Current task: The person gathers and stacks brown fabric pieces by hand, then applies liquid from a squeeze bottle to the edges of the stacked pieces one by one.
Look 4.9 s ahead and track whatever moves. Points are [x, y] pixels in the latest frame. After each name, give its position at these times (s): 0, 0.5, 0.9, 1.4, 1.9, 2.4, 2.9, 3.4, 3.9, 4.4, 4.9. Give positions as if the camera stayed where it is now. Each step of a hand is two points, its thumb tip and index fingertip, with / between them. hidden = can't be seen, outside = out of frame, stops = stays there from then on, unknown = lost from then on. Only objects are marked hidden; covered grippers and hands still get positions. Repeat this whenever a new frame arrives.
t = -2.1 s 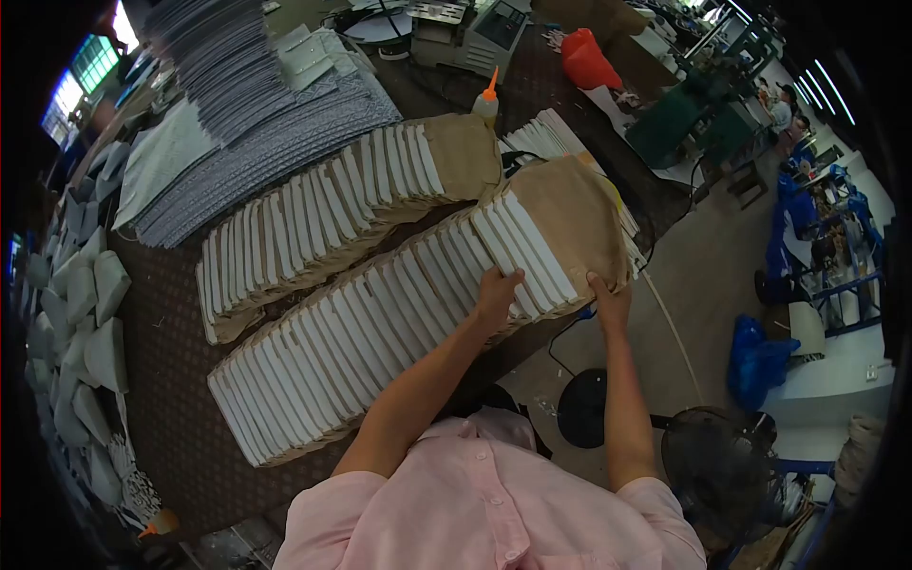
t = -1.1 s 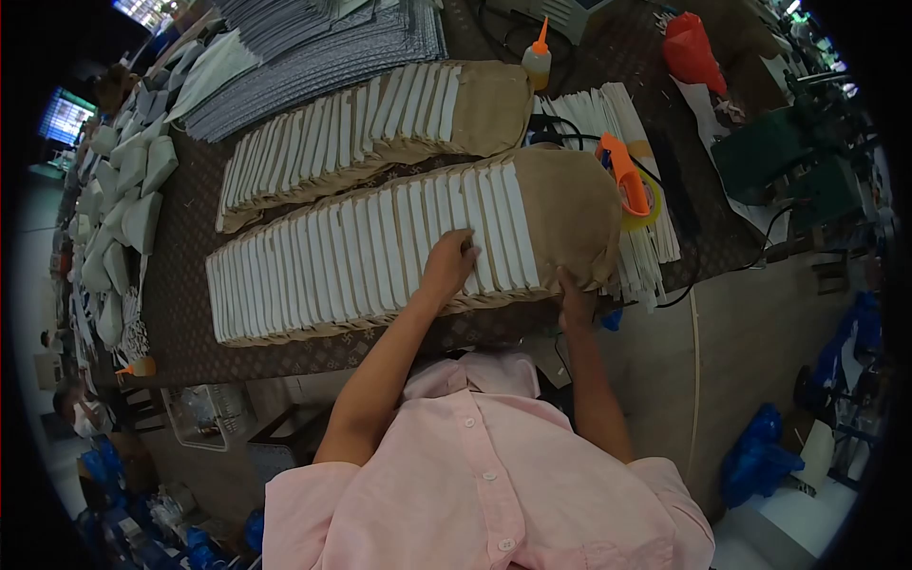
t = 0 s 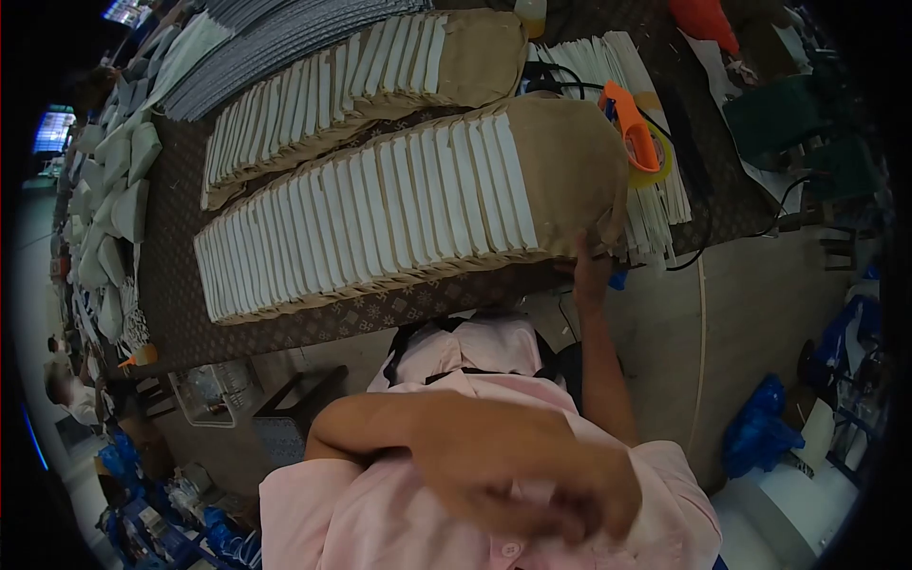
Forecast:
yellow glue squeeze bottle with orange nozzle: [144, 355] [144, 355] [144, 355] [144, 355] [144, 355] [147, 354] [148, 324] [147, 304] [140, 299] [150, 319] [152, 279]
left hand: [570, 465]/[625, 432] [481, 296]/[481, 245] [478, 293]/[483, 247] [270, 319]/[270, 308] [181, 382]/[182, 378] [138, 293]/[135, 291] [140, 332]/[136, 313] [177, 299]/[173, 278] [173, 296]/[165, 287] stops
right hand: [587, 229]/[584, 227] [579, 232]/[573, 237] [581, 236]/[577, 240] [405, 297]/[415, 316] [258, 361]/[267, 358] [210, 351]/[223, 357] [159, 332]/[169, 342] [154, 316]/[169, 283] [150, 306]/[163, 277] [170, 330]/[176, 302] [161, 285]/[181, 249]

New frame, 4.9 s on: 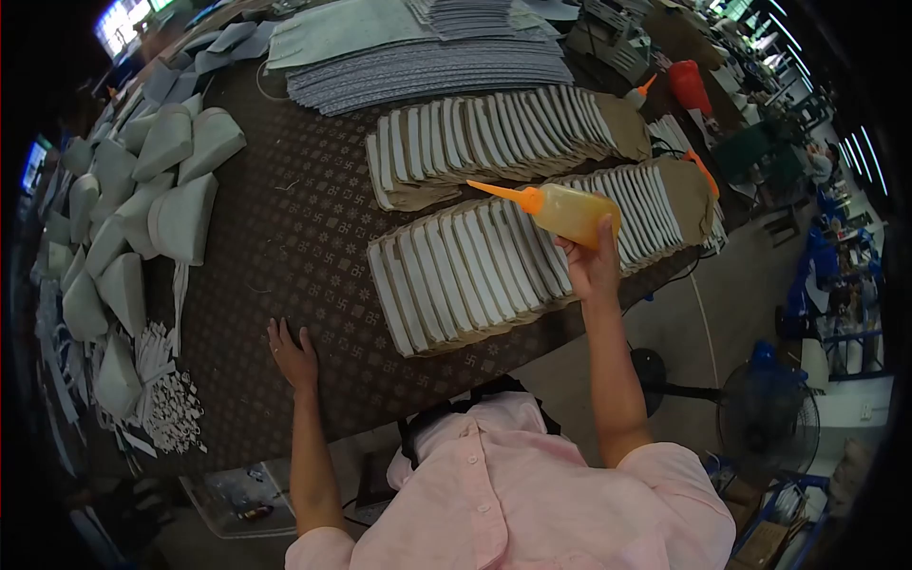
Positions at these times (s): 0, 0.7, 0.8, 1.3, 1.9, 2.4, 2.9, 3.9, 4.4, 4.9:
yellow glue squeeze bottle with orange nozzle: [570, 214] [496, 154] [473, 163] [416, 196] [421, 201] [422, 202] [419, 208] [417, 206] [410, 212] [410, 224]
left hand: [301, 329]/[281, 320] [297, 294]/[272, 301] stops
right hand: [609, 218]/[591, 196] [521, 150]/[507, 134] [498, 156]/[487, 141] [429, 196]/[438, 168] [432, 195]/[445, 170] [433, 196]/[446, 174] [432, 206]/[447, 177] [431, 201]/[444, 178] [424, 202]/[434, 178] [423, 218]/[429, 191]

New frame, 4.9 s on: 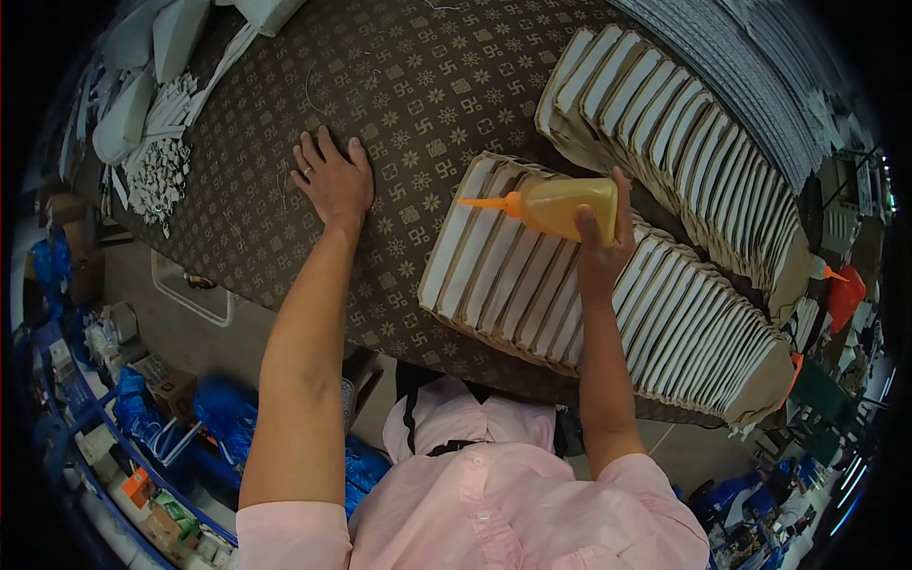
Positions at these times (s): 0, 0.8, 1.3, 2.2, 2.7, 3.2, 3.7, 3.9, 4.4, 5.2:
yellow glue squeeze bottle with orange nozzle: [564, 208] [536, 252] [510, 271] [619, 221] [615, 213] [603, 214] [581, 235] [569, 249] [536, 281] [537, 289]
right hand: [583, 207]/[614, 173] [551, 252]/[580, 211] [522, 272]/[549, 222] [650, 226]/[668, 206] [641, 217]/[666, 202] [630, 216]/[658, 194] [604, 231]/[631, 201] [591, 244]/[618, 211] [550, 277]/[577, 231] [541, 301]/[576, 243]

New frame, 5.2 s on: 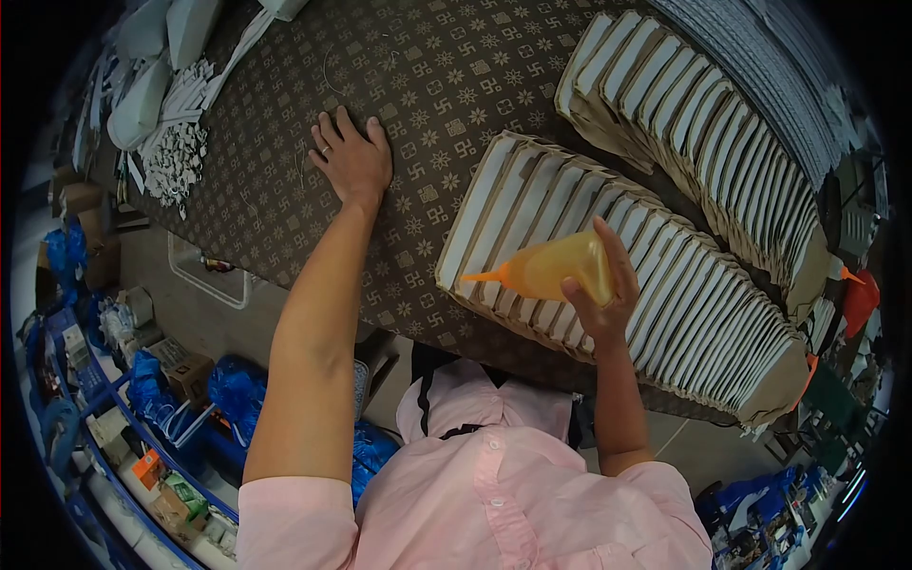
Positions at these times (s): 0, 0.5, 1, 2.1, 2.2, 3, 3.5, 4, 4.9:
yellow glue squeeze bottle with orange nozzle: [556, 268] [661, 237] [654, 213] [620, 242] [616, 248] [590, 280] [583, 294] [661, 259] [668, 221]
right hand: [559, 280]/[595, 222] [689, 246]/[708, 227] [679, 226]/[704, 210] [640, 243]/[674, 213] [638, 250]/[667, 216] [608, 281]/[633, 239] [594, 298]/[621, 249] [697, 270]/[696, 242] [690, 227]/[720, 209]

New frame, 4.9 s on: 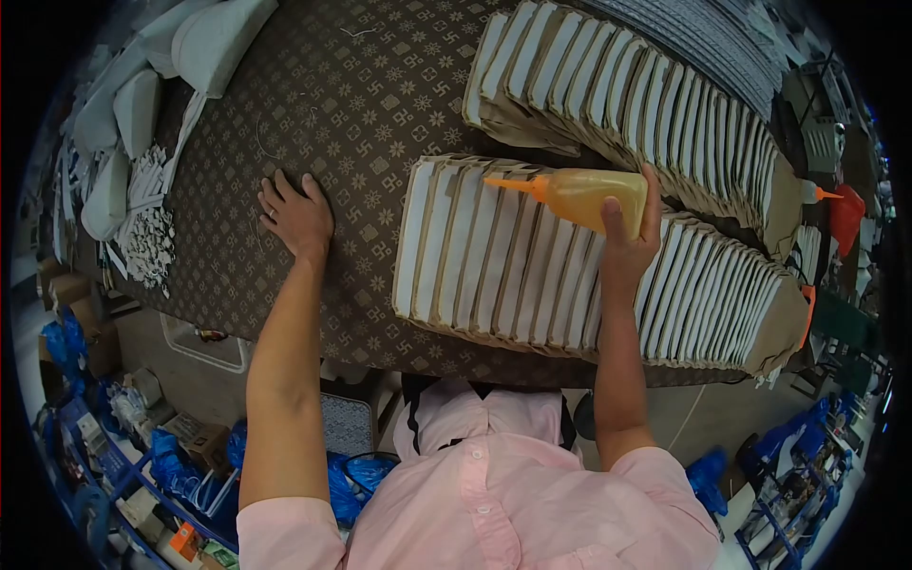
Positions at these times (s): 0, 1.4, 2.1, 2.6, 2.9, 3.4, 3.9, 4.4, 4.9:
yellow glue squeeze bottle with orange nozzle: [590, 198] [551, 290] [596, 258] [623, 210] [620, 211] [603, 230] [585, 273] [573, 296] [577, 309]
right hand: [610, 198]/[646, 169] [565, 288]/[584, 237] [620, 258]/[639, 222] [644, 212]/[678, 190] [641, 213]/[673, 189] [623, 226]/[655, 192] [601, 269]/[625, 226] [588, 292]/[607, 244] [590, 307]/[608, 257]

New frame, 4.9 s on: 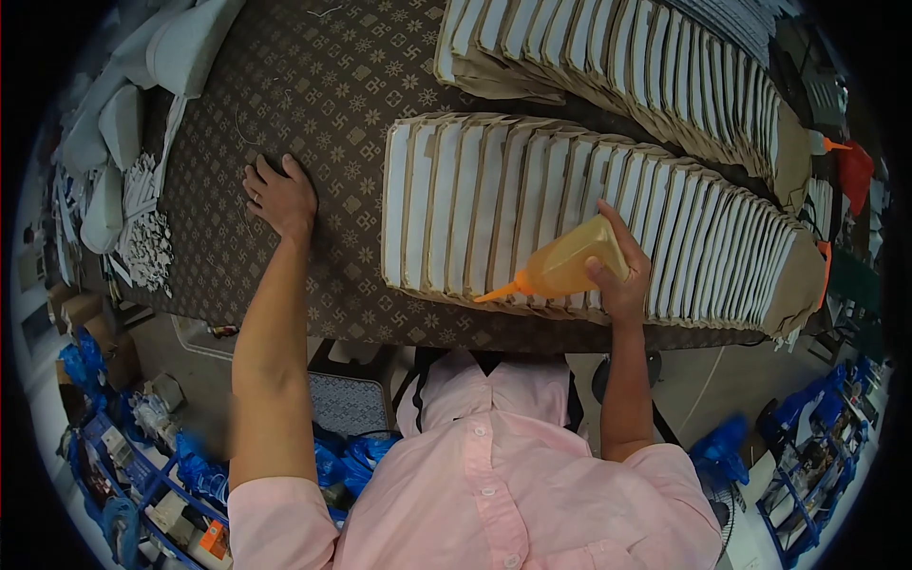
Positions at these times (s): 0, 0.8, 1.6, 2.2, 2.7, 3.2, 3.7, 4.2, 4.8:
yellow glue squeeze bottle with orange nozzle: [571, 262] [598, 291] [745, 233] [673, 161] [650, 154] [643, 159] [633, 157] [625, 170] [610, 209]
left hand: [286, 157]/[257, 157] [318, 239]/[286, 230] [329, 287]/[302, 284] [315, 308]/[297, 330] stops
right hand: [585, 258]/[603, 205] [620, 294]/[627, 252] [772, 246]/[749, 220] [705, 167]/[698, 135] [670, 157]/[679, 127] [665, 161]/[673, 130] [653, 160]/[666, 126] [641, 173]/[651, 134] [626, 207]/[634, 163]

